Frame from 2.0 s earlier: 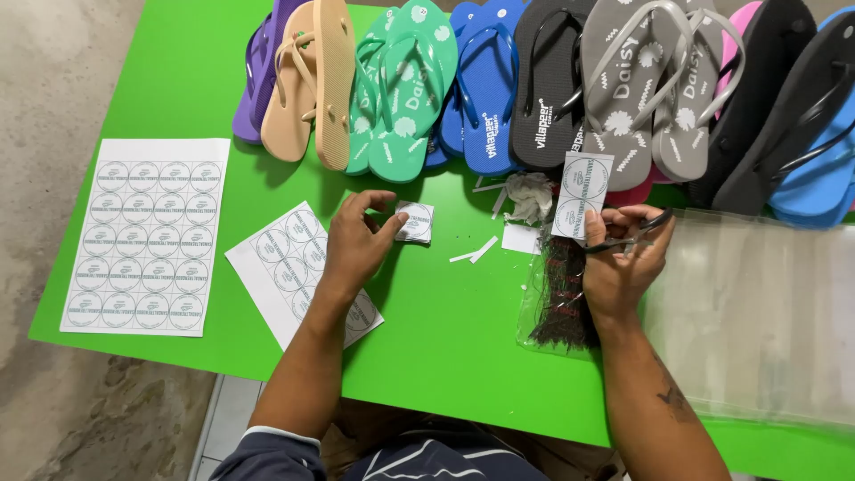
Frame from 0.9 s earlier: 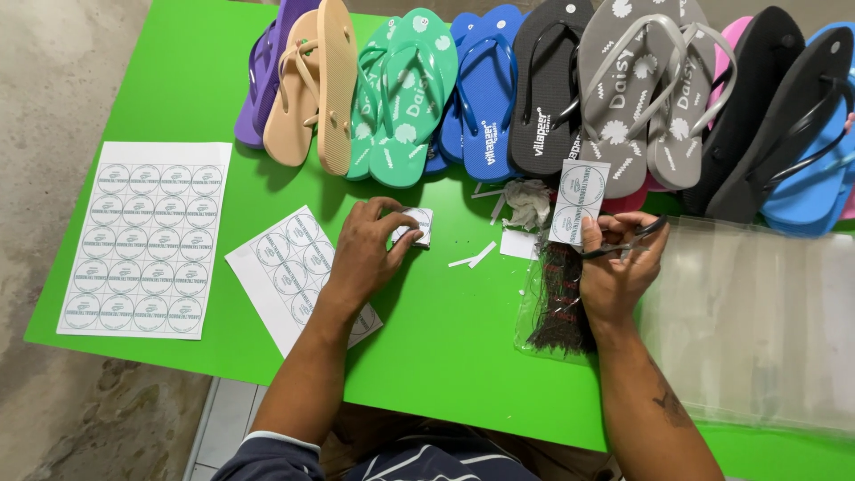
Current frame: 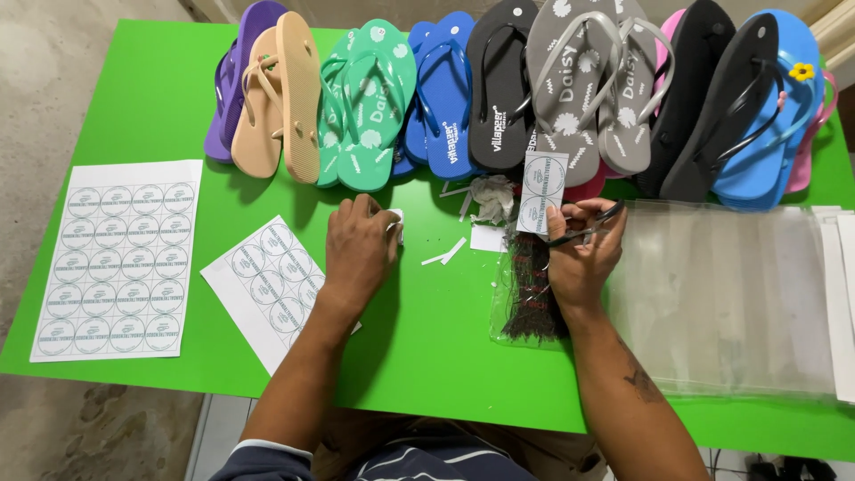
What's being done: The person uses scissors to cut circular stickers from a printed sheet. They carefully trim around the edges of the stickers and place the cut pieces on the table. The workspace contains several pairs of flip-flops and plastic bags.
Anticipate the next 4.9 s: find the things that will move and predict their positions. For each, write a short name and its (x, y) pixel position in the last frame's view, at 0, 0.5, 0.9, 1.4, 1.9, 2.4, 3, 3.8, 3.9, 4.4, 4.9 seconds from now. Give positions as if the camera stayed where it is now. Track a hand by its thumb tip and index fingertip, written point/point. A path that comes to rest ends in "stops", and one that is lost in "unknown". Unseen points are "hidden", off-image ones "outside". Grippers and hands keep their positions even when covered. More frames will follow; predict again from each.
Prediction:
black-handled scissors: (592, 227) (579, 244) (585, 236) (600, 234) (612, 231) (616, 174) (663, 155) (655, 158) (656, 154) (538, 209) (518, 215)
two-sticker paper strip: (541, 192) (513, 210) (504, 212) (508, 207) (500, 155) (498, 155) (518, 181) (519, 171) (511, 162) (473, 124) (501, 147)
left hand: (395, 229)/(393, 227) (514, 208)/(503, 195) (495, 209)/(487, 217) (495, 197)/(488, 206) (487, 158)/(472, 140) (484, 170)/(471, 137) (501, 175)/(495, 159) (505, 174)/(499, 175) (497, 165)/(491, 168) (458, 133)/(455, 136) (488, 150)/(485, 150)
right hand: (551, 202)/(580, 203) (530, 220)/(556, 215) (533, 223)/(559, 213) (547, 211)/(560, 212) (600, 238)/(562, 204) (546, 178)/(558, 170) (594, 166)/(606, 142) (566, 175)/(592, 147) (578, 162)/(592, 145) (514, 223)/(536, 249) (488, 220)/(510, 265)

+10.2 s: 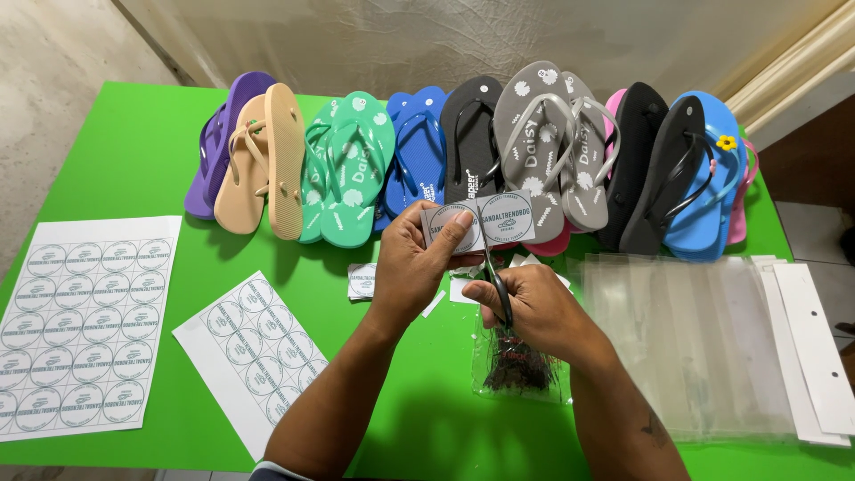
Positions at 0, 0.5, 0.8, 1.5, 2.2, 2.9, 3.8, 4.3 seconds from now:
black-handled scissors: (490, 267) (490, 267) (488, 267) (492, 272) (490, 271) (489, 269) (475, 283) (613, 227)
left hand: (467, 216)/(461, 224) (466, 216)/(461, 223) (466, 213)/(460, 220) (475, 224)/(469, 227) (474, 221)/(469, 225) (475, 224)/(463, 224) (474, 229)/(444, 213) (473, 231)/(448, 209)
right hand: (466, 277)/(484, 324) (463, 277)/(486, 324) (462, 277)/(483, 324) (468, 275)/(484, 321) (464, 276)/(482, 323) (461, 275)/(481, 322) (446, 290)/(476, 336) (544, 231)/(560, 216)

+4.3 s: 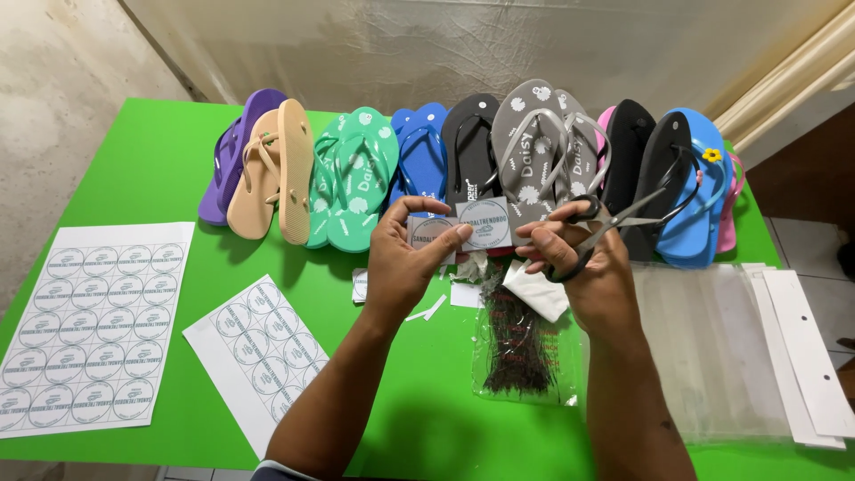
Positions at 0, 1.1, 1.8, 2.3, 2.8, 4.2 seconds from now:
black-handled scissors: (603, 227) (634, 219) (627, 220) (627, 219) (627, 220) (615, 224)
square-cut round logo sticker: (433, 234) (464, 298) (451, 329) (450, 332) (469, 305) (444, 193)
square-cut round logo sticker: (484, 223) (538, 224) (534, 221) (534, 221) (534, 220) (522, 225)
left hand: (472, 230)/(448, 210) (477, 319)/(477, 308) (461, 355)/(466, 332) (460, 352)/(467, 329) (497, 292)/(499, 277) (434, 201)/(433, 220)
right hand: (539, 231)/(554, 218) (569, 218)/(597, 210) (556, 222)/(591, 210) (561, 220)/(591, 209) (562, 221)/(592, 209) (554, 229)/(586, 212)

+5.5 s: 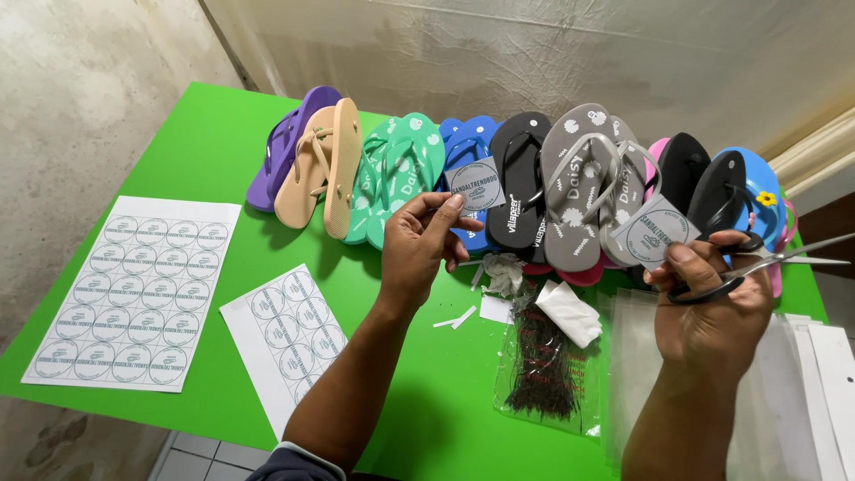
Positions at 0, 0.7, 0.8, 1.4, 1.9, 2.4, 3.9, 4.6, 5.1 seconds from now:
black-handled scissors: (759, 262) (756, 263) (756, 263) (762, 263) (772, 265) (774, 265) (749, 302) (753, 302) (757, 295)
square-cut round logo sticker: (474, 184) (465, 179) (465, 179) (474, 184) (511, 209) (511, 208) (413, 284) stops
square-cut round logo sticker: (655, 234) (660, 234) (659, 234) (661, 235) (661, 236) (662, 237) (707, 236) (699, 241) (692, 240)
left hand: (458, 202)/(460, 211) (450, 198)/(450, 205) (449, 197)/(449, 205) (465, 204)/(452, 206) (481, 234)/(480, 230) (479, 231)/(481, 225) (393, 280)/(383, 274) (390, 286)/(380, 279) (384, 285)/(373, 273)
right hand: (677, 251)/(715, 242) (681, 251)/(721, 243) (682, 251)/(721, 242) (683, 252)/(723, 243) (683, 254)/(727, 242) (684, 255)/(726, 244) (721, 256)/(742, 268) (718, 260)/(752, 249) (713, 257)/(752, 249)

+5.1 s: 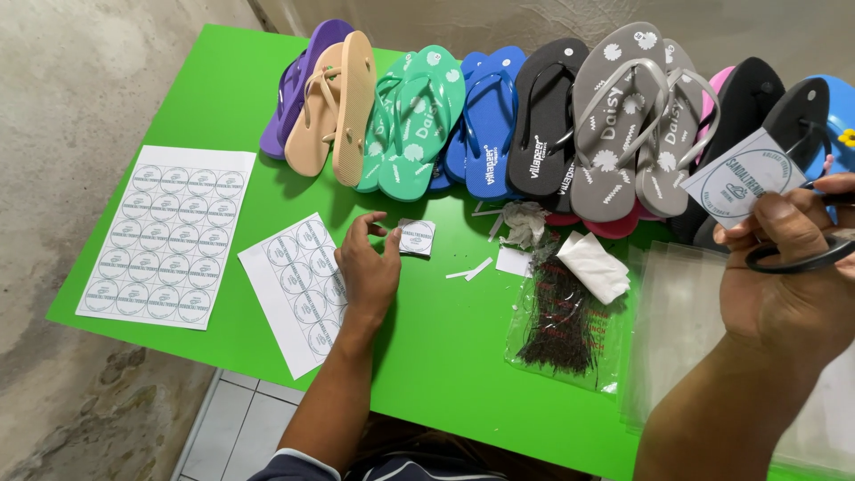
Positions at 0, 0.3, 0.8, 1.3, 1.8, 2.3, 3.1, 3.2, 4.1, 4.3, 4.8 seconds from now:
black-handled scissors: (818, 244) (810, 223) (720, 209) (739, 201) (692, 208) (672, 205) (663, 208) (662, 207) (552, 232) stops
square-cut round logo sticker: (743, 179) (702, 182) (603, 214) (588, 210) (587, 212) (575, 211) (570, 198) (569, 198) (526, 164) stops
left hand: (396, 232)/(385, 220) (438, 214)/(430, 204) (586, 222)/(574, 232) (576, 217)/(565, 223) (590, 246)/(578, 232) (563, 205)/(559, 203) (568, 210)/(565, 214) (572, 208)/(567, 212) (525, 166)/(521, 173) (527, 168)/(521, 176) (531, 173)/(524, 178)
right hand: (767, 199)/(820, 188) (731, 198)/(783, 187) (646, 213)/(687, 193) (663, 194)/(703, 177) (624, 204)/(676, 186) (601, 209)/(654, 187) (598, 210)/(648, 191) (594, 211)/(643, 192) (526, 237)/(526, 273) (525, 236)/(531, 283) (527, 231)/(528, 282)

